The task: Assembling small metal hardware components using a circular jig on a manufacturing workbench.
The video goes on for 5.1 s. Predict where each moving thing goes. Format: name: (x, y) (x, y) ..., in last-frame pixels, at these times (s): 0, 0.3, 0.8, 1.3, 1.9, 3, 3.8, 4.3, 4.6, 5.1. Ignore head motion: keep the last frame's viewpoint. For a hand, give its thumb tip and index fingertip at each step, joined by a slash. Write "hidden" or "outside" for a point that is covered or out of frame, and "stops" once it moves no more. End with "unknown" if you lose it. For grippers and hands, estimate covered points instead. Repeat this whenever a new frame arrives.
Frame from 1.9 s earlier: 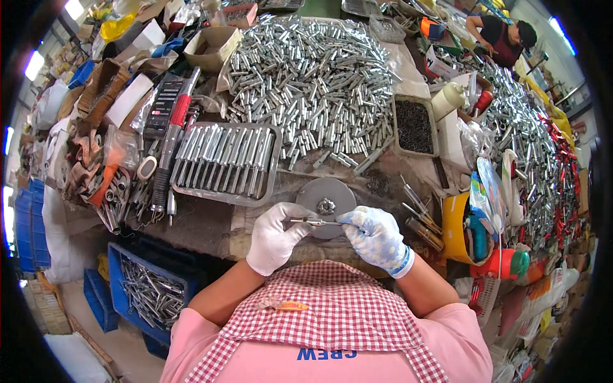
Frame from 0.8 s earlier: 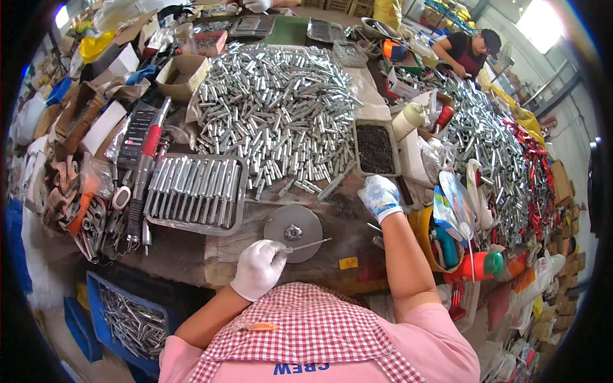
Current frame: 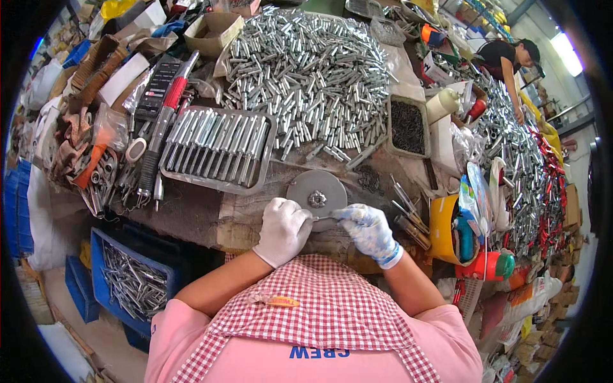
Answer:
short metal cylinder with thin rod: (317, 219) (314, 222) (308, 223) (310, 222) (315, 223) (299, 198) (324, 197) (305, 198) (304, 203) hidden
long chrome metal tube: (406, 199) (406, 199) (406, 199) (406, 199) (406, 199) hidden (425, 186) (410, 191) (401, 191) (384, 192)
long chrome metal tube: (414, 219) (414, 219) (414, 219) (414, 219) (414, 219) (414, 219) (414, 219) (414, 219) (414, 219) (338, 198)
left hand: (308, 221)/(308, 217) (307, 228)/(309, 219) (307, 226)/(308, 220) (305, 224)/(307, 218) (311, 229)/(310, 224) (303, 210)/(292, 169) (322, 205)/(317, 182) (307, 206)/(297, 186) (315, 210)/(301, 190) (340, 182)/(349, 186)
right hand: (342, 223)/(335, 214) (320, 225)/(318, 218) (318, 224)/(321, 223) (318, 235)/(316, 226) (331, 224)/(332, 218) (408, 184)/(410, 185) (430, 171)/(428, 164) (419, 176)/(412, 164) (411, 176)/(401, 165) (411, 190)/(398, 176)

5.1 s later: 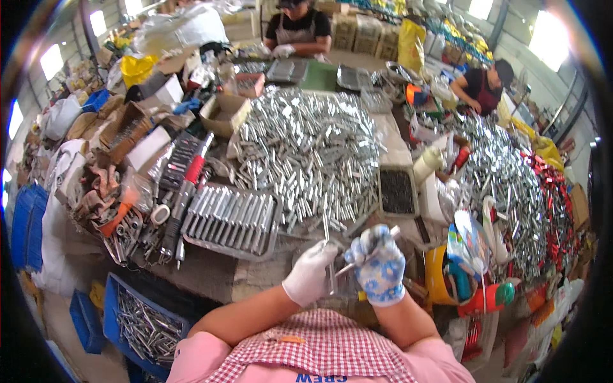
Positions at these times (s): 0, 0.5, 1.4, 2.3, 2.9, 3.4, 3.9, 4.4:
short metal cylinder with thin rod: hidden hidden hidden (312, 264) (312, 264) (311, 260) (297, 252) (280, 232)
long chrome metal tube: (369, 251) (320, 270) (363, 271) (363, 300) (376, 287) (365, 280) (336, 276) (323, 283)
long chrome metal tube: (329, 259) (293, 258) (314, 253) (359, 295) (382, 279) (366, 270) (373, 268) (373, 268)
left hand: (334, 247)/(343, 249) (302, 232)/(308, 241) (315, 237)/(324, 238) (353, 318)/(356, 312) (321, 227)/(314, 222) (314, 267)/(303, 255) (301, 253)/(301, 242) (284, 230)/(273, 204)
right hand: (390, 246)/(378, 236) (317, 291)/(314, 263) (364, 267)/(354, 252) (353, 305)/(358, 283) (368, 296)/(369, 282) (370, 284)/(375, 271) (337, 287)/(331, 277) (327, 295)/(316, 278)

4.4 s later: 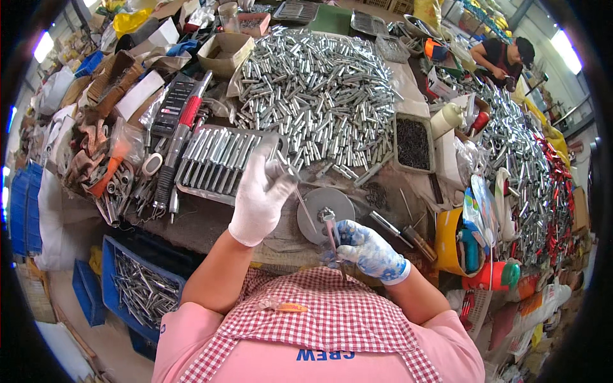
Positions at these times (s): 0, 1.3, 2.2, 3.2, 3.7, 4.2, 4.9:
short metal cylinder with thin rod: (290, 175) (318, 192) hidden hidden hidden hidden hidden
long chrome metal tube: (333, 237) (329, 230) (254, 161) hidden hidden hidden hidden
short metal cylinder: hidden hidden hidden (327, 168) (307, 169) (314, 216) (329, 232)
thin metal rod: (406, 205) (406, 205) (406, 205) (410, 187) (383, 210) (337, 220) (342, 233)
left hand: (293, 174)/(281, 144) (329, 205)/(321, 176) (266, 171)/(251, 169) (321, 173)/(315, 162) (306, 171)/(306, 164) (319, 222)/(322, 213) (321, 238)/(328, 229)
right hand: (337, 251)/(325, 231) (333, 253)/(319, 222) (319, 234)/(306, 213) (413, 197)/(416, 197) (389, 215)/(387, 209) (349, 226)/(348, 219) (346, 239)/(345, 232)

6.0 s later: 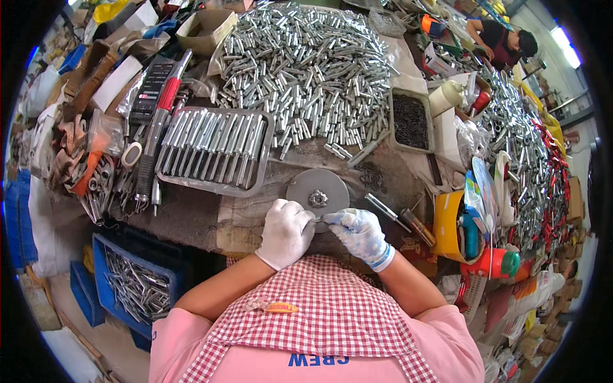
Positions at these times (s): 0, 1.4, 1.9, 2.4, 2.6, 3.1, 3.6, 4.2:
long chrome metal tube: (384, 210) (384, 210) (384, 210) (380, 204) (374, 204) (326, 226) (326, 217) (312, 211)
short metal cylinder: (315, 220) (312, 219) (308, 217) (308, 192) (303, 185) (284, 145) (314, 175) hidden
thin metal rod: (324, 221) hidden (331, 223) (319, 235) (316, 229) (308, 190) hidden hidden
left hand: (310, 224)/(311, 219) (309, 223)/(310, 217) (312, 221)/(310, 218) (312, 208)/(302, 164) (310, 200)/(289, 152) (291, 163)/(279, 128) (319, 192)/(311, 159) (320, 217)/(315, 167)
right hand: (331, 228)/(326, 219) (322, 230)/(321, 218) (334, 223)/(333, 217) (381, 214)/(388, 196) (374, 217)/(376, 201) (325, 247)/(317, 223) (326, 241)/(315, 212) (326, 228)/(316, 204)

